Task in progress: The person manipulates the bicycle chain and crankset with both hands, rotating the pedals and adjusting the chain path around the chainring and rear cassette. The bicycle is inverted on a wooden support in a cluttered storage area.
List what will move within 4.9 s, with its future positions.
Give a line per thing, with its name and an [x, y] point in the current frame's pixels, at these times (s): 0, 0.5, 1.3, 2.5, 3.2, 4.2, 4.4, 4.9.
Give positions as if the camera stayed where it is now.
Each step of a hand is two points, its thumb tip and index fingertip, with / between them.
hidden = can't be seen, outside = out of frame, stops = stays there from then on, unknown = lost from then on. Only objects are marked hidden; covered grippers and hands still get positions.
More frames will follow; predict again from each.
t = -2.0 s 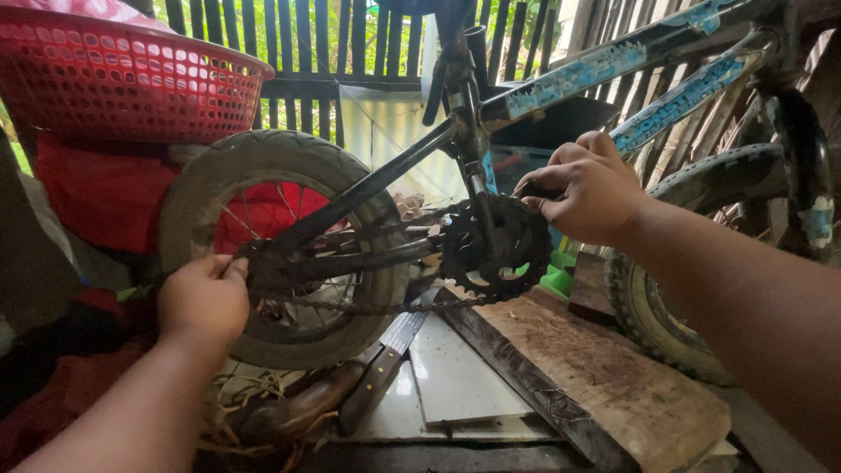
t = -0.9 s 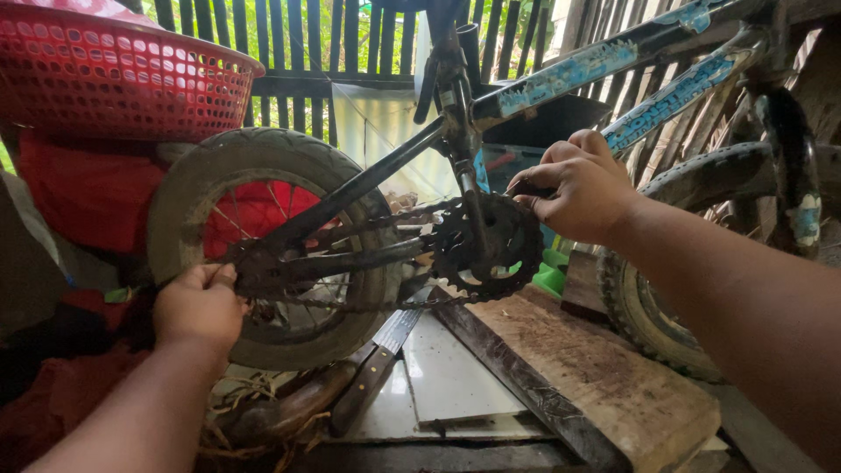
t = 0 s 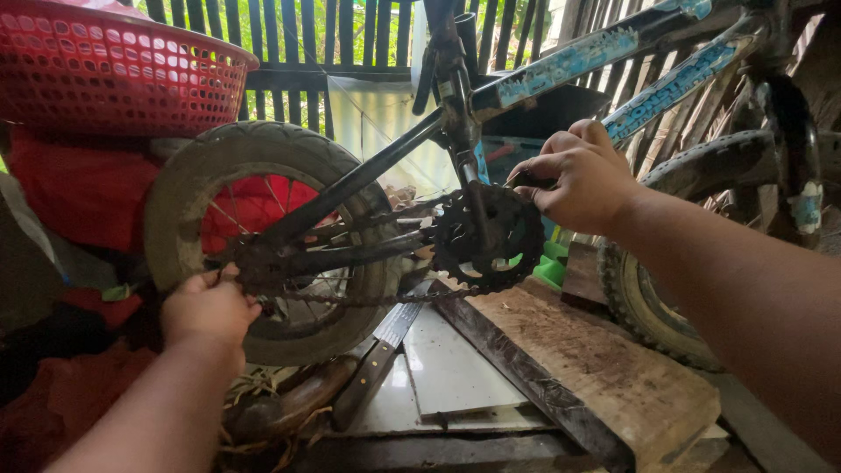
left hand: [236, 269]/[242, 276] [234, 269]/[241, 273] [233, 276]/[233, 280] [262, 305]/[244, 297] [254, 298]/[253, 298] [316, 195]/[313, 176] [251, 220]/[265, 203] [240, 249]/[240, 234]

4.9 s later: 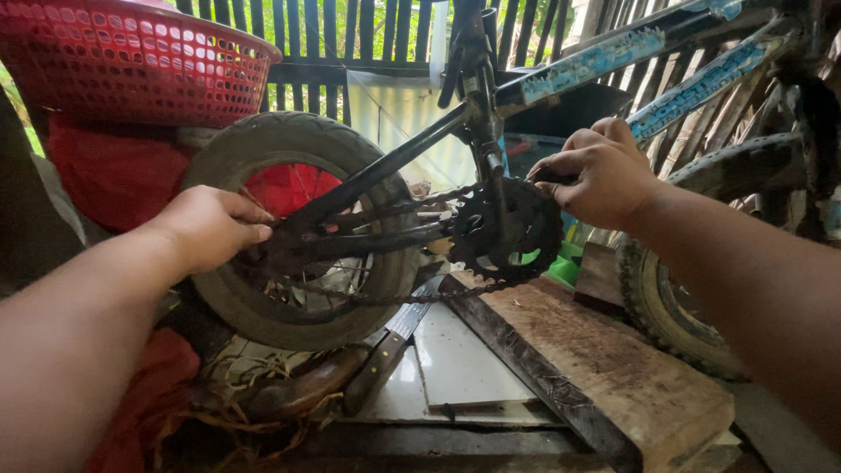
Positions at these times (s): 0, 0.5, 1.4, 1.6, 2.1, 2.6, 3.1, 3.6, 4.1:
bicycle chain: [389, 300] [397, 301] [409, 303] stops
left hand: [265, 235]/[265, 221] [275, 236]/[274, 224] [430, 161]/[415, 137] [423, 161]/[410, 139] [419, 162]/[406, 142] [420, 177]/[394, 157] [419, 167]/[400, 140] stops
right hand: [543, 192]/[535, 176] [548, 195]/[543, 176] [551, 196]/[543, 179] [550, 192]/[547, 171] [652, 120]/[640, 131] [651, 105]/[648, 111] [658, 104]/[647, 117] [652, 97]/[640, 110] [654, 102]/[646, 108]

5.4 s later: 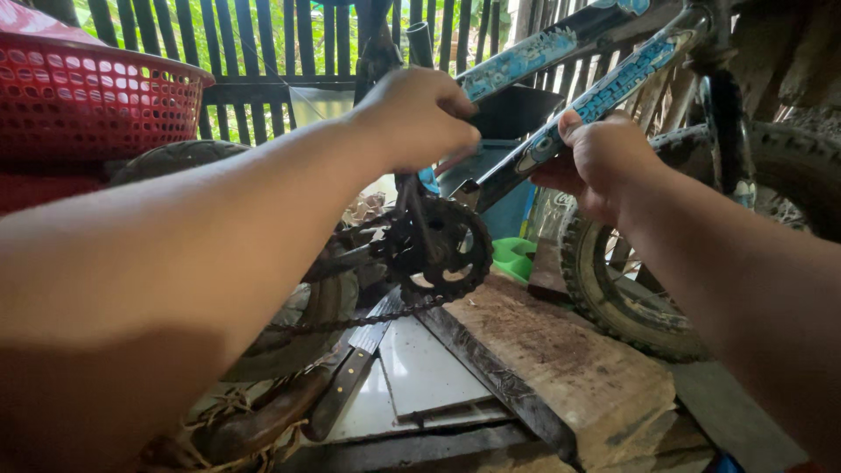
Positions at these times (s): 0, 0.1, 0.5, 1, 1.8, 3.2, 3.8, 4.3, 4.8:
left hand: [463, 147]/[459, 117] [444, 118]/[436, 102] [466, 156]/[472, 124] [472, 136]/[485, 70] [456, 113]/[476, 60] [477, 137]/[471, 80] [556, 121]/[544, 45] [631, 332]/[587, 268] [559, 366]/[473, 344]
right hand: [568, 118]/[563, 126] [568, 116]/[562, 128] [569, 118]/[563, 128] [571, 118]/[565, 128] [552, 153]/[540, 178] [622, 178]/[649, 211] [609, 184]/[607, 221] [612, 181]/[623, 216] [612, 171]/[615, 203]

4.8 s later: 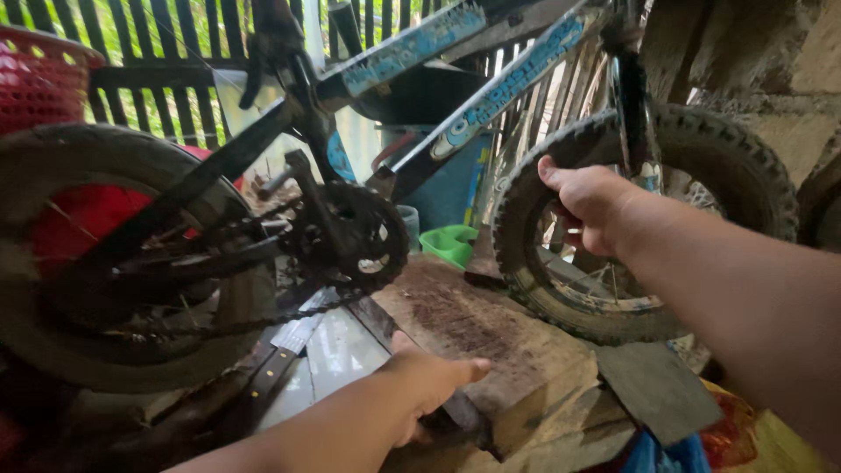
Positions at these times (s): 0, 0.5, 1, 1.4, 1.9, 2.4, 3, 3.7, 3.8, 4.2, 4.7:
small black and blue bicycle: [328, 155] [329, 135] [321, 124] [318, 125] [312, 113] [320, 126] [312, 132] [307, 132] [309, 132] [308, 124] [309, 134]
thick wooden block: [470, 342] [468, 334] [470, 329] [465, 329] [465, 318] [465, 325] [465, 327] [467, 338] stops
left hand: [484, 365]/[403, 345] [501, 368]/[390, 352] [517, 372]/[405, 364] [505, 369]/[410, 370] [507, 349]/[425, 371] [513, 360]/[418, 371] [502, 382]/[402, 344] [502, 180]/[498, 111] [488, 173]/[486, 92] [439, 161]/[430, 68] [411, 148]/[430, 83]
right hand: [540, 160]/[544, 193] [561, 135]/[556, 164] [576, 100]/[563, 136] [581, 94]/[564, 130] [581, 77]/[568, 116] [585, 97]/[571, 132] [571, 105]/[556, 144] [571, 113]/[554, 148] [569, 114]/[557, 152] [571, 124]/[561, 162] [566, 161]/[572, 187]

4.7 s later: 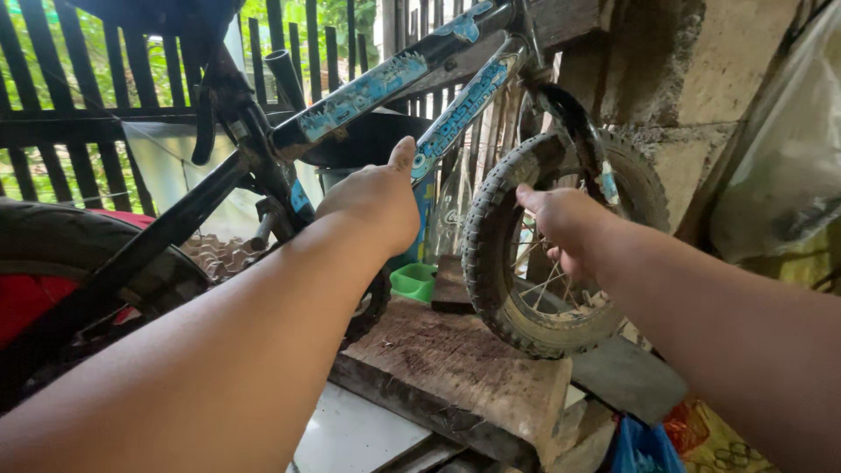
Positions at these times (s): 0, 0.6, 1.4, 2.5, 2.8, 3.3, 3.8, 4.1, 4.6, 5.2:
small black and blue bicycle: [286, 194] [294, 197] [312, 194] [294, 193] [291, 193] [316, 189] [334, 195] stops
left hand: [395, 196]/[400, 134] [394, 195]/[400, 133] [409, 204]/[412, 142] [411, 198]/[404, 141] [410, 199]/[406, 144] [422, 200]/[427, 151] [455, 233]/[468, 187] [421, 219]/[434, 199] [410, 216]/[410, 197] [167, 219]/[146, 220]
right hand: [525, 190]/[529, 211] [619, 238]/[611, 244] [608, 277]/[596, 283] [585, 258]/[573, 266] [576, 263]/[568, 275] [608, 260]/[614, 256] [555, 188]/[572, 168] [469, 224]/[477, 198] [433, 259]/[429, 236] [364, 253]/[358, 236]

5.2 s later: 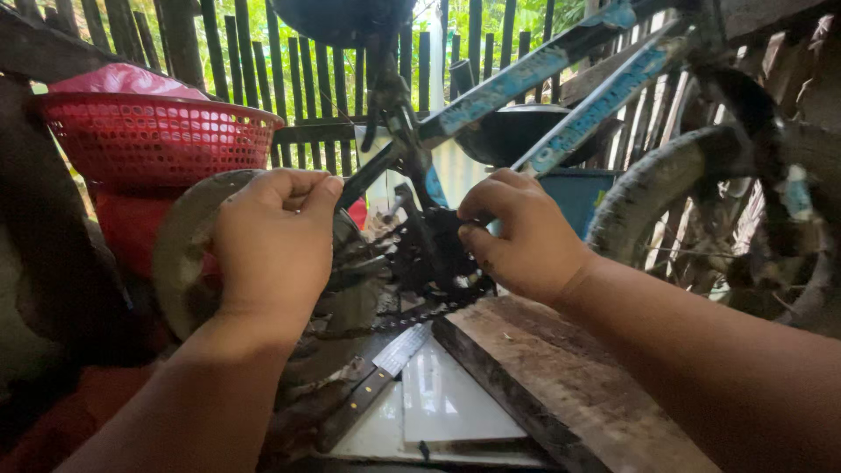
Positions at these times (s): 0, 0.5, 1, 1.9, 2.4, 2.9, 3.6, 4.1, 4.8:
small black and blue bicycle: [423, 177] [401, 174] [379, 180] [379, 181] [392, 180] [400, 174] [409, 173] [413, 173] [406, 169]
left hand: [333, 178]/[324, 178] [304, 195]/[303, 203] [327, 222]/[322, 213] [322, 222]/[325, 205] [321, 227]/[324, 211] [275, 225]/[266, 237] [377, 245]/[375, 219] [376, 247]/[377, 237] [373, 251]/[372, 233]
right hand: [469, 233]/[468, 219] [442, 217]/[444, 204] [435, 209]/[434, 201] [454, 209]/[461, 217] [452, 215]/[464, 226] [444, 234]/[443, 214] [442, 229]/[450, 218] [444, 227]/[449, 214] [453, 236]/[449, 206]

